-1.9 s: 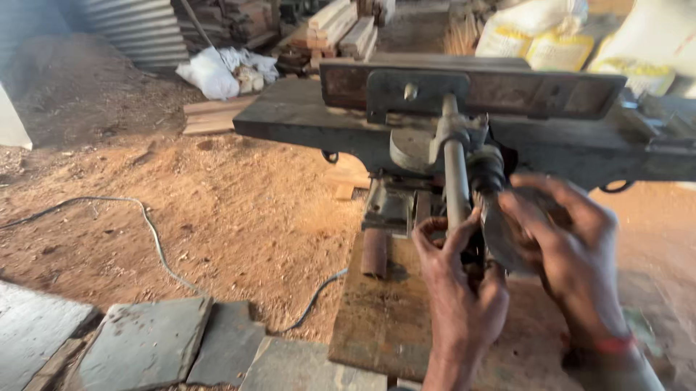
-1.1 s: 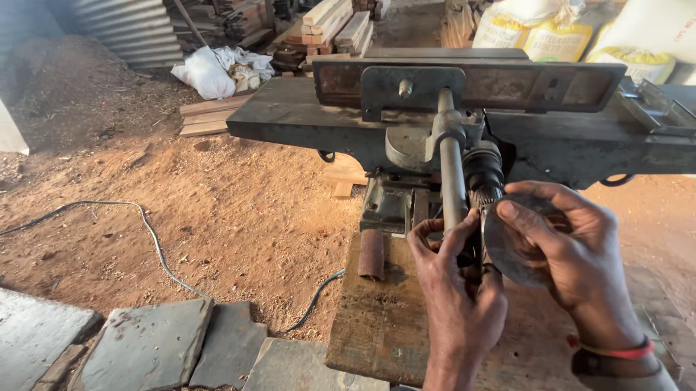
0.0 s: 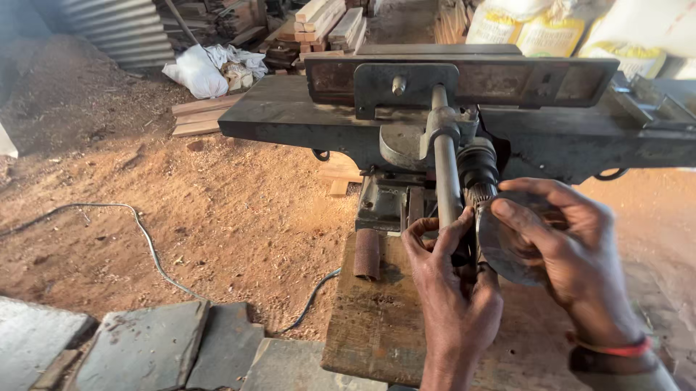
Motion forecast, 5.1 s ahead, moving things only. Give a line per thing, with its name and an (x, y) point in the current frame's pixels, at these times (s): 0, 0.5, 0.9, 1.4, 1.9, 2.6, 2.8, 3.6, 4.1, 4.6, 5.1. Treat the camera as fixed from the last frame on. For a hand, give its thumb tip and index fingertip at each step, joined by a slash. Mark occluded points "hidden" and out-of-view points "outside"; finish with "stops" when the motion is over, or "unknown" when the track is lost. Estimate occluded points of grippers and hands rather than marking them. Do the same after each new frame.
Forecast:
round grey grinding disc: (518, 238) (507, 218) (595, 225) (584, 240) (533, 229) (511, 228) (506, 222) (509, 232) (503, 218) (530, 232) (498, 206)
left hand: (479, 267)/(468, 212) (485, 270)/(472, 216) (487, 267)/(472, 219) (480, 251)/(465, 211) (475, 254)/(466, 206) (477, 259)/(465, 205) (480, 258)/(466, 208) (480, 268)/(468, 214) (480, 270)/(468, 220) (475, 259)/(461, 212) (479, 260)/(466, 219)
right hand: (507, 207)/(508, 190) (497, 193)/(498, 174) (549, 197)/(522, 181) (574, 230)/(536, 209) (538, 207)/(531, 190) (499, 195)/(500, 174) (502, 196)/(502, 174) (503, 203)/(501, 182) (494, 189)/(495, 171) (518, 201)/(517, 183) (491, 184)/(486, 169)

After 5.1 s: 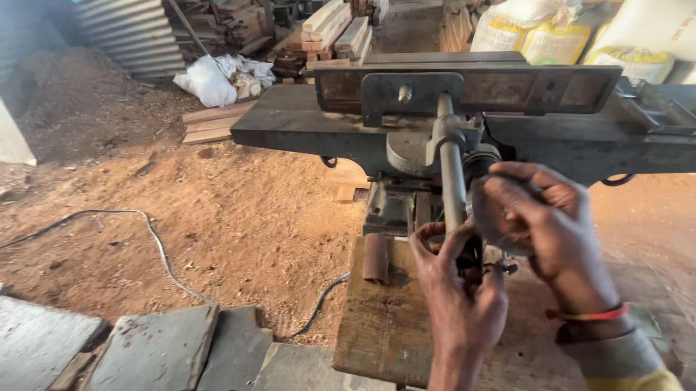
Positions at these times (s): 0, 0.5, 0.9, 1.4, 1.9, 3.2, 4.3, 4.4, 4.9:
round grey grinding disc: (508, 214) (512, 229) (539, 247) (519, 233) (514, 230) (514, 230) (518, 239) (510, 224) (512, 232)
right hand: (500, 192)/(496, 178) (505, 204)/(498, 190) (529, 216)/(523, 198) (510, 204)/(507, 187) stops

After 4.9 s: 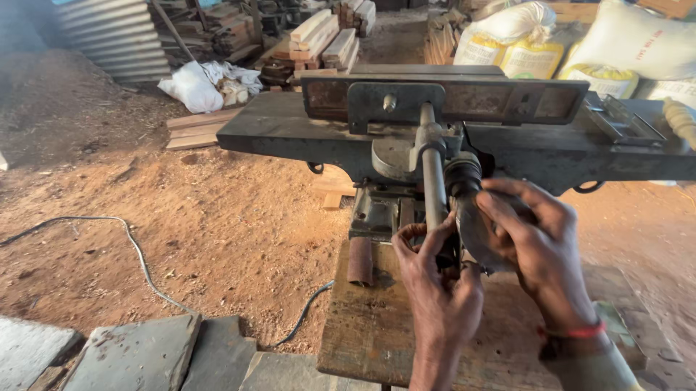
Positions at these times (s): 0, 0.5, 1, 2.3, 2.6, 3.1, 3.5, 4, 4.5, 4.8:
round grey grinding disc: (490, 230) (490, 216) (493, 230) (491, 224) (487, 218) (491, 234) (489, 219) (496, 231) (494, 217) (500, 226)
left hand: (466, 265)/(453, 222) (469, 266)/(457, 226) (467, 260)/(450, 212) (468, 265)/(451, 222) (470, 264)/(456, 225) (474, 263)/(457, 225) (472, 258)/(451, 214) (470, 260)/(454, 221) (476, 252)/(462, 215) (471, 256)/(459, 219)

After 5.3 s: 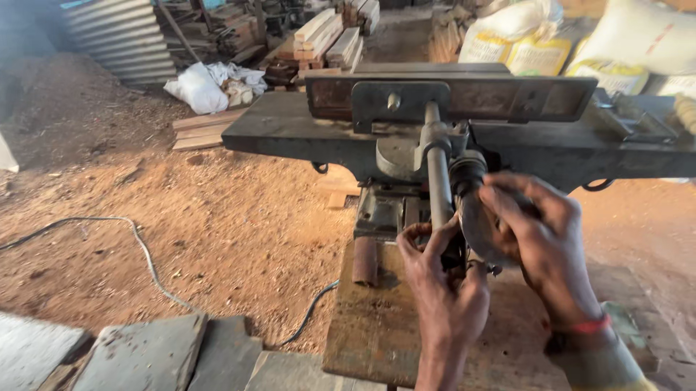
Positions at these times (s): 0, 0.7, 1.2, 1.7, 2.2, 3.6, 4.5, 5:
round grey grinding disc: (497, 226) (496, 230) (491, 224) (520, 258) (502, 303) stops
right hand: (489, 196)/(490, 183) (491, 201)/(490, 186) (486, 189)/(483, 178) (521, 251)/(521, 229) (492, 285)/(501, 259) (489, 290)/(498, 262) stops

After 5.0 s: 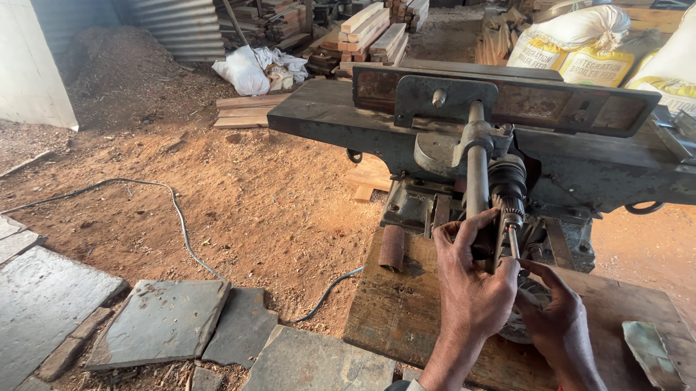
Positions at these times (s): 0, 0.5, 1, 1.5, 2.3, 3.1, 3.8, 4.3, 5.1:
round grey grinding disc: (524, 310) (526, 310) (572, 259) (560, 236) (550, 236) (541, 229) (538, 221) (544, 225) (555, 226)
left hand: (508, 255)/(495, 215) (504, 258)/(492, 213) (505, 260)/(491, 214) (500, 268)/(489, 216) (496, 270)/(486, 219) (496, 274)/(486, 225) (499, 266)/(487, 222) stops
right hand: (509, 292)/(523, 262) (511, 292)/(523, 264) (570, 241)/(575, 224) (554, 211)/(565, 188) (539, 210)/(548, 191) (530, 205)/(541, 184) (527, 198)/(536, 178) (528, 199)/(538, 180) (548, 197)/(558, 181)

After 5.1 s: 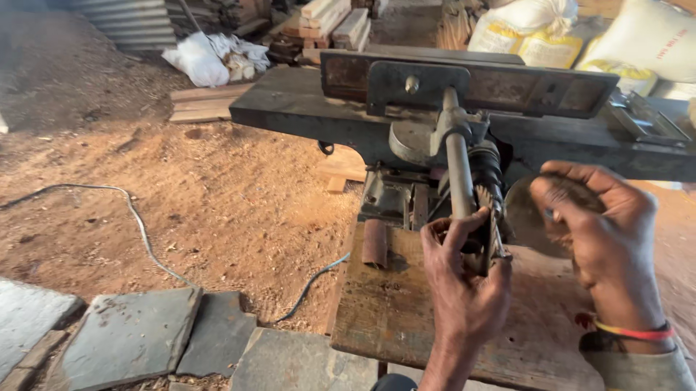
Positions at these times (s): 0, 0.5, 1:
round grey grinding disc: (547, 215) (522, 197) (528, 209)
right hand: (540, 186)/(549, 169) (509, 172)/(516, 155) (516, 183)/(523, 165)

